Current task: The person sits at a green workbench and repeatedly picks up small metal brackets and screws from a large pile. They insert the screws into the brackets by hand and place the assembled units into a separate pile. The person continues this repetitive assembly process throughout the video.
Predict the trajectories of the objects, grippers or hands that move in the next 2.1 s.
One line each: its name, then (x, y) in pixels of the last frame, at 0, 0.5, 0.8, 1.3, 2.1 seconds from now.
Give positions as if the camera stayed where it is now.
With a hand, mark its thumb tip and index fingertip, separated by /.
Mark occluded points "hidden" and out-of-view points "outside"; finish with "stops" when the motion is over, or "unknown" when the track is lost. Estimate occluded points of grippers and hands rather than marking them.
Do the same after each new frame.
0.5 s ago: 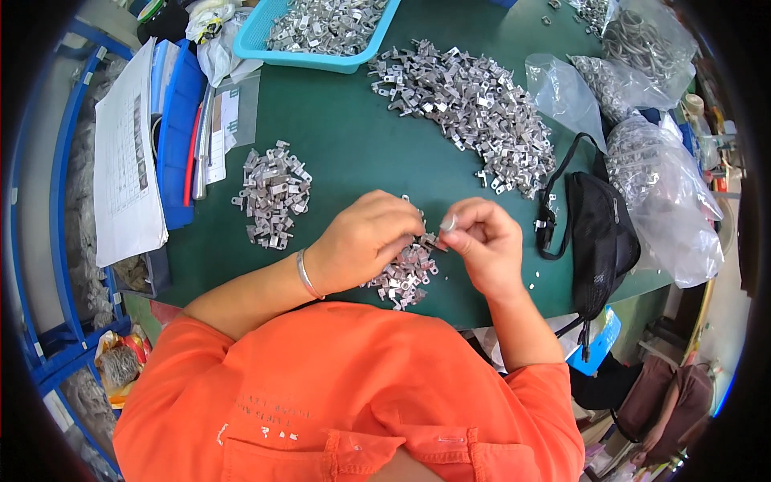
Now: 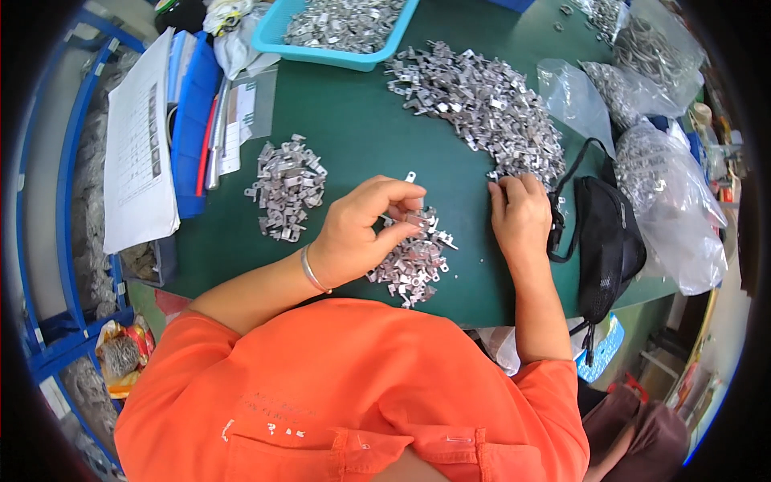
small metal bracket: (495, 177) (462, 213) (422, 229) hidden hidden
left hand: (412, 227)/(420, 196) (291, 165)/(288, 157) (410, 236)/(421, 216) (272, 173)/(267, 166) (304, 172)/(300, 157)
right hand: (494, 185)/(503, 186) (465, 222)/(481, 220) (446, 236)/(442, 232) (430, 188)/(427, 183) (496, 144)/(500, 136)

